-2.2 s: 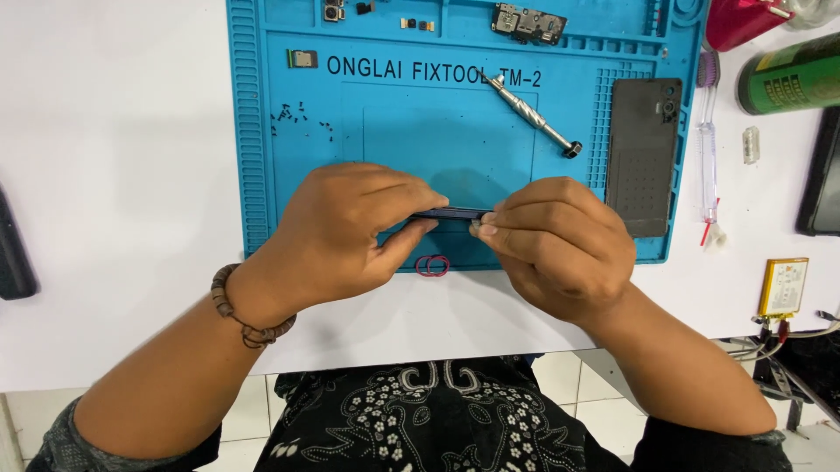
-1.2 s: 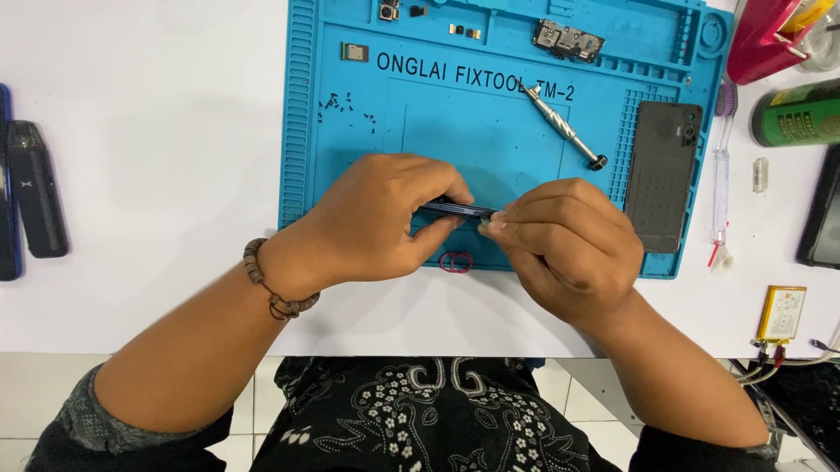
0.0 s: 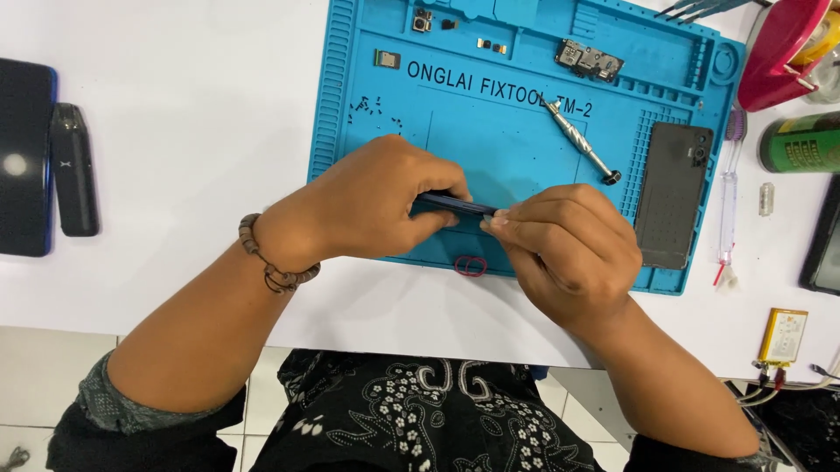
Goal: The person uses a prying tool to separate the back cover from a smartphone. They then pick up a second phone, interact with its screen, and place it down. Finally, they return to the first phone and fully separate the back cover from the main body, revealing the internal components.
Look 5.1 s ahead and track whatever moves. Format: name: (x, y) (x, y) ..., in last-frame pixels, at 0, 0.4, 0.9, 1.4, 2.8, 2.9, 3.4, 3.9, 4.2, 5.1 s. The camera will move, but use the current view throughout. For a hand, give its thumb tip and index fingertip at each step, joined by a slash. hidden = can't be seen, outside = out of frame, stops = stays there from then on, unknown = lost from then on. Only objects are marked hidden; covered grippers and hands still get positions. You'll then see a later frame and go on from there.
smartphone main body with screen and battery: (457, 205) (444, 204) (438, 202) (432, 199) (564, 268) (570, 268) (591, 275) (577, 288) (532, 306) (574, 292)
dark open phone back frame: (457, 203) (444, 203) (438, 201) (432, 198) (564, 267) (570, 266) (591, 274) (577, 288) (532, 306) (574, 292)
thin metal prying blade: (487, 224) (464, 220) (454, 215) (439, 208) (574, 283) (579, 284) (589, 291) (555, 342) (540, 360) (592, 302)
left hand: (454, 219)/(455, 223) (448, 215)/(458, 220) (445, 213)/(439, 226) (452, 210)/(432, 222) (550, 267)/(579, 264) (550, 268)/(582, 263) (565, 272)/(594, 273) (535, 312)/(569, 310) (492, 341)/(486, 351) (546, 289)/(564, 292)
right hand: (489, 213)/(503, 229) (470, 209)/(480, 224) (464, 205)/(472, 223) (446, 202)/(453, 213) (571, 278)/(591, 300) (578, 285)/(594, 300) (584, 298)/(600, 312) (548, 336)/(576, 357) (529, 356)/(557, 363) (606, 319)/(598, 313)

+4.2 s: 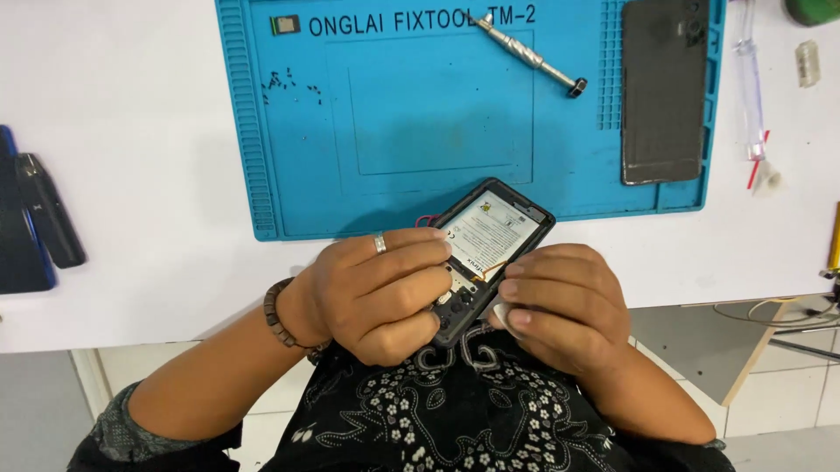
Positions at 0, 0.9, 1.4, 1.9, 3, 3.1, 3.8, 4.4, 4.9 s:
smartphone main body with screen and battery: (478, 257) (494, 232) (485, 216) (498, 207) (513, 195) (500, 199) (499, 194) (508, 185) (492, 184)
dark open phone back frame: (478, 257) (494, 232) (485, 215) (498, 206) (513, 194) (500, 197) (499, 191) (508, 184) (492, 181)
thin metal prying blade: (503, 315) (534, 239) (556, 222) (577, 217) (569, 217) (572, 223) (539, 214) (542, 205) (553, 201)
left hand: (428, 303)/(423, 315) (466, 235)/(478, 234) (501, 230)/(512, 202) (520, 223)/(534, 193) (529, 208)/(545, 187) (520, 212)/(538, 180) (520, 210)/(539, 192) (511, 206)/(543, 189) (489, 204)/(526, 169)
right hand: (493, 312)/(518, 316) (553, 256)/(542, 251) (564, 215)/(564, 211) (587, 196)/(570, 197) (605, 194)/(573, 194) (602, 187)/(572, 198) (559, 207)/(550, 194) (560, 197)/(554, 188) (575, 163)/(553, 178)

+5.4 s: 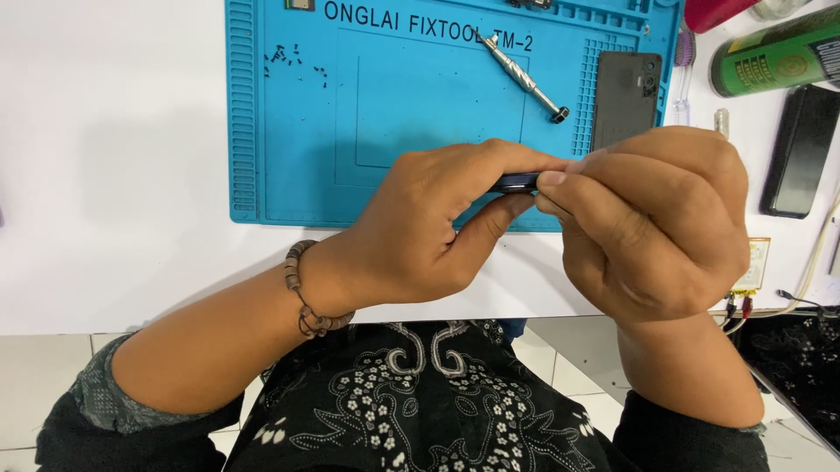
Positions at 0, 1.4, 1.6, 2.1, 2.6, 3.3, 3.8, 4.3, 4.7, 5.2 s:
smartphone main body with screen and battery: (516, 182) (549, 213) (550, 214) (549, 207) (545, 196) (443, 116) (467, 78) (479, 92) (486, 102) (493, 80)
dark open phone back frame: (516, 181) (549, 211) (550, 213) (549, 205) (545, 194) (437, 113) (460, 78) (475, 92) (482, 101) (485, 80)
thin metal prying blade: (551, 202) (594, 233) (586, 234) (579, 225) (573, 211) (501, 167) hidden hidden hidden hidden
left hand: (523, 199)/(563, 172) (477, 206)/(494, 219) (464, 209)/(489, 220) (530, 205)/(519, 210) (531, 204)/(510, 204) (452, 94)/(416, 106) (418, 81)/outside (413, 98)/outside (403, 127)/(456, 8) (432, 116)/outside
right hand: (564, 172)/(549, 178) (603, 207)/(584, 212) (593, 209)/(578, 214) (588, 215)/(588, 208) (594, 202)/(583, 196) (508, 176)/(525, 114) (465, 184)/(500, 59) (471, 177)/(503, 68) (473, 179)/(522, 69) (492, 171)/(514, 65)

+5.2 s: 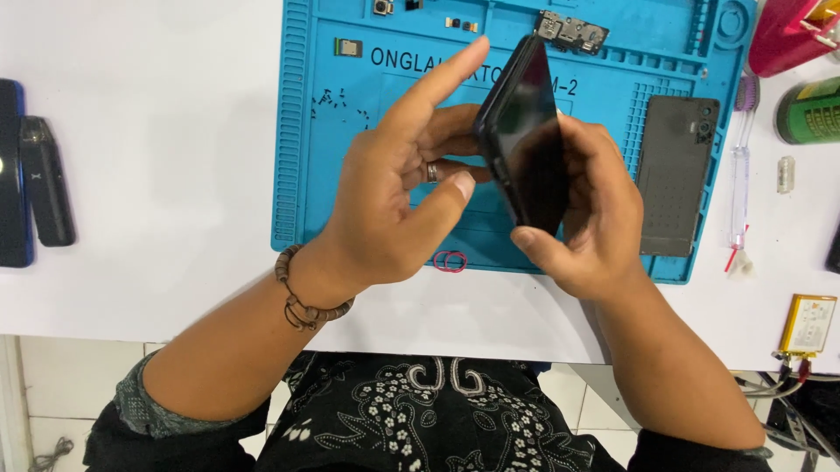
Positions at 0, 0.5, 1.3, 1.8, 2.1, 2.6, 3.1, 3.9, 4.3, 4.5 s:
smartphone main body with screen and battery: (528, 142) (564, 116) (567, 132) (593, 146) (576, 153) (491, 180) (504, 176) (521, 178) (520, 153) (523, 145)
dark open phone back frame: (520, 142) (561, 116) (560, 131) (593, 143) (576, 149) (479, 179) (487, 175) (496, 187) (486, 169) (485, 162)
left hand: (464, 175)/(490, 68) (508, 241)/(550, 154) (518, 242)/(542, 153) (489, 188)/(495, 122) (484, 176)/(465, 85) (511, 187)/(439, 50) (514, 187)/(488, 66) (519, 195)/(485, 62) (508, 183)/(469, 53) (509, 186)/(472, 54)
right hand: (521, 227)/(554, 120) (533, 186)/(571, 101) (548, 189)/(547, 129) (632, 199)/(530, 127) (632, 203)/(515, 142) (498, 245)/(477, 199) (514, 240)/(489, 160) (529, 227)/(499, 148) (546, 194)/(502, 135) (557, 181)/(518, 126)

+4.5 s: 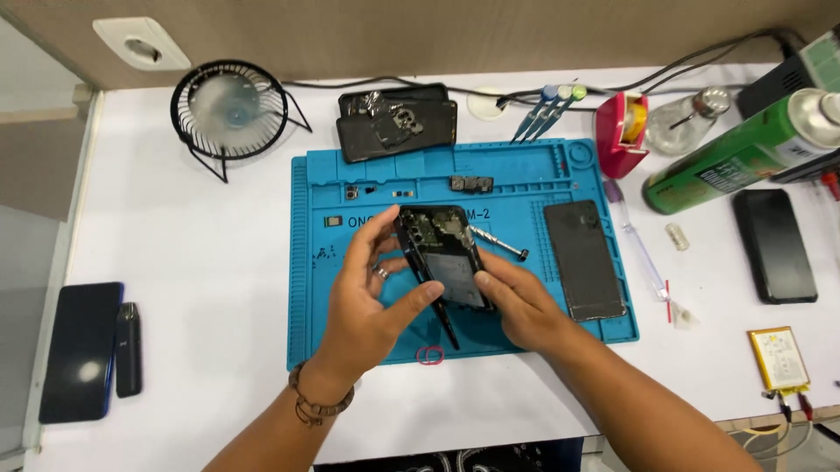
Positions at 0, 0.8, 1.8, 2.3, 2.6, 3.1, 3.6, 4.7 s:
smartphone main body with screen and battery: (446, 257) (457, 250) (458, 248) (460, 248) (471, 248) (514, 238) (509, 251) (479, 278)
dark open phone back frame: (424, 273) (435, 280) (447, 293) (443, 290) (435, 282) (405, 288) (315, 258) (333, 333)
left hand: (435, 283)/(398, 212) (451, 304)/(411, 223) (464, 322)/(420, 239) (454, 313)/(417, 228) (437, 298)/(411, 218) (371, 279)/(390, 196) (261, 281)/(251, 170) (291, 373)/(279, 243)
right hand: (478, 276)/(448, 246) (468, 271)/(453, 249) (457, 261)/(456, 252) (463, 261)/(468, 244) (482, 254)/(500, 218) (531, 228)/(564, 183) (523, 233)/(542, 187) (484, 261)/(489, 213)

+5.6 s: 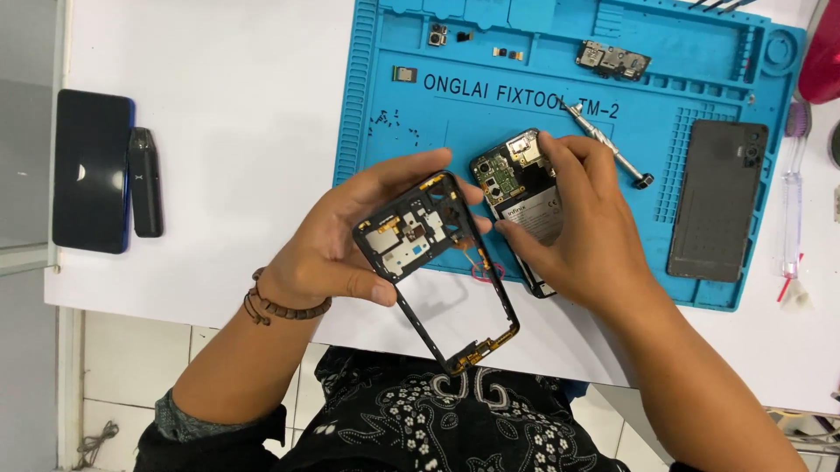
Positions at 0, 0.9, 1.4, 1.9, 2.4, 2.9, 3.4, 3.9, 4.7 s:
dark open phone back frame: (438, 271) (470, 284) (471, 282) (429, 239) (388, 214) (395, 218) stops
left hand: (397, 293)/(442, 159) (441, 301)/(485, 184) (451, 300)/(489, 184) (404, 257)/(430, 136) (361, 232)/(382, 104) (373, 235)/(395, 113) (374, 239)/(391, 112) (377, 237)/(397, 114) (376, 239)/(397, 116)
right hand: (507, 226)/(542, 136) (508, 234)/(514, 228) (503, 230)/(507, 231) (550, 195)/(554, 197) (502, 168)/(497, 168) (487, 165)/(487, 164) stops

